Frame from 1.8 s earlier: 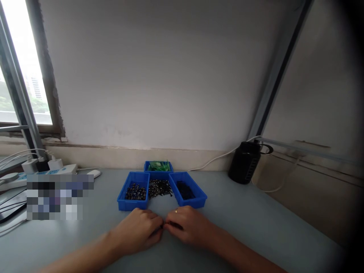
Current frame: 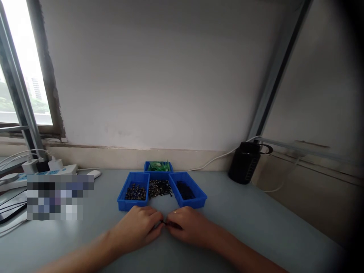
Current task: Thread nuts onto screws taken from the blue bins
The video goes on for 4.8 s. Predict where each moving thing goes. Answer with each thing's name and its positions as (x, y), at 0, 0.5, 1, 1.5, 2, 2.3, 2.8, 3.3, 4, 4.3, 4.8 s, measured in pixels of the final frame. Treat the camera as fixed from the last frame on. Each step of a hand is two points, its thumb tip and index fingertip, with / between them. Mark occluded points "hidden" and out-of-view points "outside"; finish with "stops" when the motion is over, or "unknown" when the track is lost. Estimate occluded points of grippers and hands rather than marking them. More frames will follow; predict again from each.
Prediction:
left hand: (160, 225)/(158, 228) (163, 229)/(163, 229) (157, 234)/(158, 235) (157, 228)/(156, 230) (158, 224)/(157, 224) (161, 224)/(162, 224) (160, 223)/(159, 225) (159, 225)/(157, 227) (163, 227)/(163, 228) (157, 228)/(156, 231) (156, 231)/(156, 232)
right hand: (169, 228)/(170, 232) (170, 229)/(170, 235) (170, 230)/(171, 235) (168, 229)/(171, 234) (166, 220)/(171, 230) (165, 223)/(169, 233) (168, 221)/(172, 228) (169, 221)/(174, 228) (167, 225)/(172, 234) (166, 227)/(171, 233) (169, 240)/(164, 237)

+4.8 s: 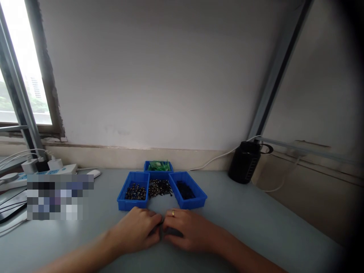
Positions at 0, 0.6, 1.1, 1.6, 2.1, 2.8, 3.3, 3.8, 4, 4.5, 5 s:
black screw: (161, 223) (160, 223) (165, 209) hidden hidden hidden hidden hidden hidden hidden hidden
black screw: hidden hidden hidden hidden (158, 196) (158, 216) (157, 215) (158, 214) (158, 213) (158, 212) (159, 215)
left hand: (156, 231)/(156, 231) (154, 228)/(155, 228) (157, 225)/(153, 225) (153, 223)/(149, 226) (153, 223)/(149, 224) (153, 221)/(150, 225) (158, 219)/(155, 220) (157, 218)/(155, 222) stops
right hand: (169, 240)/(164, 236) (170, 237)/(165, 231) (170, 218)/(167, 219) (169, 204)/(165, 205) (160, 203)/(158, 203) (162, 215)/(160, 221) (160, 216)/(159, 220) (162, 216)/(158, 216) (163, 219)/(158, 219) (161, 213)/(163, 225) (165, 217)/(165, 223)

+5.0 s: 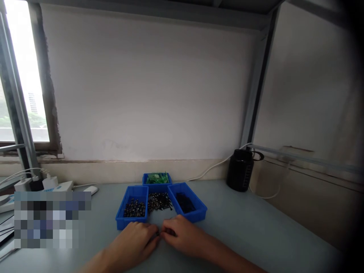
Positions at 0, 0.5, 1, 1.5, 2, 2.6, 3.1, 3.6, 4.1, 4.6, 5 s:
left hand: (158, 237)/(154, 244) (159, 241)/(158, 246) (156, 242)/(155, 249) (154, 248)/(156, 252) (155, 250)/(156, 253) (157, 243)/(158, 246) (157, 243)/(159, 245) (154, 244)/(156, 246) (157, 239)/(156, 242) (157, 241)/(158, 244) (153, 242)/(154, 244)
right hand: (165, 235)/(166, 242) (166, 242)/(165, 248) (166, 241)/(166, 244) (162, 244)/(167, 244) (163, 243)/(166, 247) (168, 248)/(164, 252) (165, 244)/(163, 248) (163, 241)/(163, 245) (165, 239)/(166, 243) (165, 240)/(166, 243) (164, 242)/(165, 244)

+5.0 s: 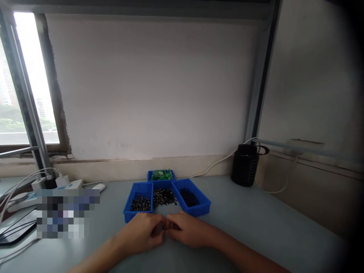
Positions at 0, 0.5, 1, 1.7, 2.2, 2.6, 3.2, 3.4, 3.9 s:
small metal nut: hidden hidden hidden (164, 223) (167, 227) hidden hidden hidden (167, 232)
left hand: (159, 234)/(160, 235) (159, 233)/(160, 233) (163, 230)/(160, 234) (162, 226)/(161, 230) (165, 232)/(164, 234) (161, 234)/(160, 236) (163, 234)/(160, 236) (163, 233)/(160, 234) (164, 237)/(167, 235)
right hand: (170, 234)/(170, 236) (170, 233)/(169, 234) (170, 227)/(168, 229) (170, 224)/(170, 227) (171, 230)/(172, 233) (171, 233)/(172, 235) (173, 233)/(171, 234) (174, 231)/(171, 232) (173, 235)/(173, 237)

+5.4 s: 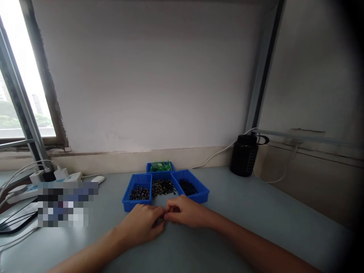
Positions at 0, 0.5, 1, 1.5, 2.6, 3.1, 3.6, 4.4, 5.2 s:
left hand: (161, 222)/(159, 224) (163, 222)/(161, 223) (162, 220)/(161, 223) (162, 219)/(161, 221) (161, 218)/(160, 220) (160, 222)/(160, 223) (162, 220)/(163, 220) (160, 223)/(160, 224) (162, 221)/(165, 218)

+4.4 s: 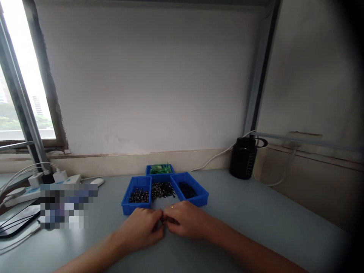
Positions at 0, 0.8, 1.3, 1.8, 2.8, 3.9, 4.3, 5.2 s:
small metal nut: hidden (165, 219) (175, 191) (165, 215) hidden hidden hidden hidden
black screw: hidden hidden hidden hidden (160, 197) (162, 213) (161, 221) (163, 217)
left hand: (159, 227)/(159, 228) (161, 225)/(164, 222) (159, 223)/(155, 227) (162, 222)/(161, 222) (150, 202)/(147, 206) (156, 225)/(154, 228) (157, 223)/(155, 224) (156, 219)/(155, 223)
right hand: (169, 223)/(168, 226) (170, 221)/(169, 226) (179, 192)/(181, 197) (171, 219)/(171, 222) (158, 217)/(159, 204) (170, 214)/(164, 220) (169, 221)/(165, 226) (170, 218)/(166, 219)

